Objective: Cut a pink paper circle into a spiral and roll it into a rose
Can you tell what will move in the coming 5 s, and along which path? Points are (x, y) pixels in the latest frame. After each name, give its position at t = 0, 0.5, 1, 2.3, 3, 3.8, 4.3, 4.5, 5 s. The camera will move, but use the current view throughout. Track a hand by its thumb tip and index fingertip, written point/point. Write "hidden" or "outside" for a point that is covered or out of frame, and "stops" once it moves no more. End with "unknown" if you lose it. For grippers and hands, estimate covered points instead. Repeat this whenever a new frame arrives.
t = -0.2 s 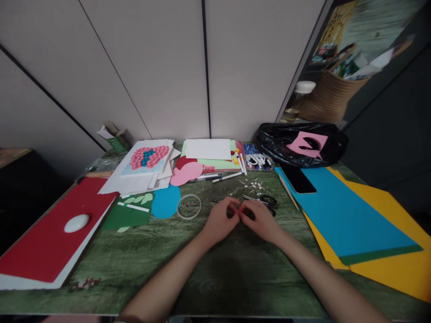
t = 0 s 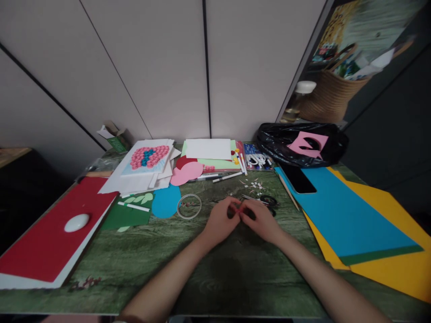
left hand: (237, 215)/(242, 205) (237, 213)/(241, 203) (237, 214)/(238, 202) (239, 214)/(239, 202) (238, 214)/(239, 202) (242, 210)/(238, 203) stops
right hand: (241, 213)/(241, 215) (241, 212)/(242, 214) (239, 211)/(239, 211) (241, 212)/(241, 214) (241, 212)/(241, 214) (239, 209)/(240, 204) (239, 209)/(237, 205) stops

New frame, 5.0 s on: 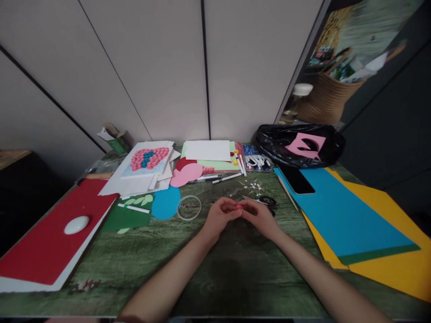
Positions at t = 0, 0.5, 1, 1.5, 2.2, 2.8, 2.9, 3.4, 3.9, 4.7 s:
left hand: (244, 212)/(237, 205) (244, 212)/(239, 204) (239, 204)/(237, 203) (240, 207)/(236, 204) (241, 206)/(236, 201) (241, 208)/(237, 205) stops
right hand: (237, 211)/(235, 208) (237, 210)/(236, 208) (238, 209)/(234, 206) (238, 209)/(236, 206) (239, 208)/(236, 206) (240, 208)/(240, 207) (239, 207)/(241, 208) (239, 210)/(243, 215) stops

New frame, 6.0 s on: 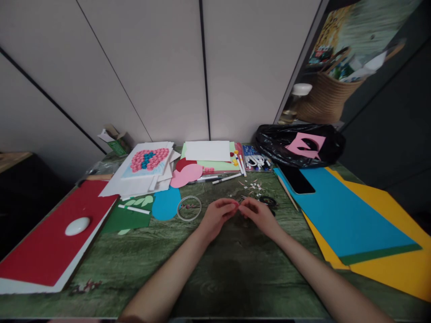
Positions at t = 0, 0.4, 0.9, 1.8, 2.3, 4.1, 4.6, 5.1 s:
small rolled pink paper rose: (237, 205) (232, 204) (229, 199) (228, 199) (223, 195) hidden hidden hidden
pink paper circle: (192, 172) (192, 172) (192, 172) (192, 172) (192, 172) (192, 172) (180, 180) (186, 170)
left hand: (237, 206)/(236, 203) (234, 203)/(229, 197) (230, 198)/(225, 193) (232, 199)/(225, 192) (226, 195)/(220, 191) (203, 173)/(199, 169) (198, 168)/(194, 164) (183, 161)/(182, 157)
right hand: (239, 207)/(242, 212) (240, 206)/(242, 212) (239, 206)/(242, 212) (238, 207)/(241, 212) (238, 208)/(240, 213) (246, 203)/(247, 205) (269, 189)/(268, 191) (265, 206)/(266, 203)

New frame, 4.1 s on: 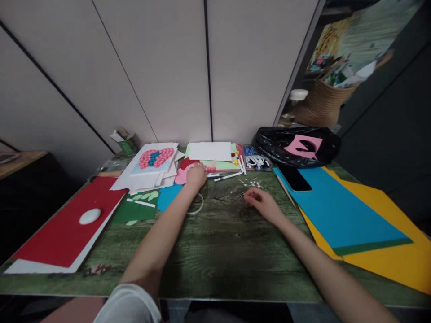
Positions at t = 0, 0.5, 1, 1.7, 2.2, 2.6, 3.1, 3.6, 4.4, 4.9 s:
pink paper circle: (189, 169) (186, 171) (192, 160) (220, 189) (198, 169) (208, 175) (204, 169) (205, 174) (206, 178) (207, 179)
black-handled scissors: (263, 197) (263, 197) (261, 200) (259, 188) (240, 206) (241, 205) (241, 204) (236, 208) stops
left hand: (206, 171)/(201, 167) (201, 165)/(197, 162) (188, 158)/(187, 155) (211, 191)/(208, 188) (197, 188)/(179, 176) (206, 197)/(211, 192) (202, 191)/(202, 184) (210, 198)/(206, 188) (214, 202)/(208, 190) (214, 203)/(208, 190)
right hand: (245, 197)/(246, 199) (267, 184)/(266, 186) (263, 201)/(265, 199) (264, 194)/(260, 194) (241, 211)/(240, 220) (241, 211)/(241, 217) (240, 209)/(243, 218) (234, 211)/(238, 220) stops

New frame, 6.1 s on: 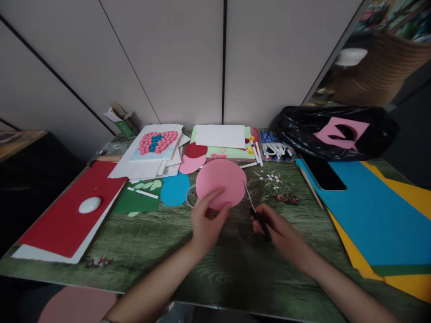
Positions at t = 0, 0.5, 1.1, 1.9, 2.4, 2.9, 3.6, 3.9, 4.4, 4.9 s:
pink paper circle: (221, 184) (227, 189) (227, 187) (225, 183) (229, 187) (228, 186) (227, 184) (225, 182) (231, 187) (230, 185)
left hand: (226, 202)/(223, 190) (231, 207)/(229, 193) (231, 208)/(233, 199) (229, 205)/(228, 193) (229, 208)/(230, 194) (228, 207)/(231, 196) (225, 204)/(228, 193) (227, 203)/(225, 189) (231, 209)/(230, 194) (229, 207)/(230, 195)

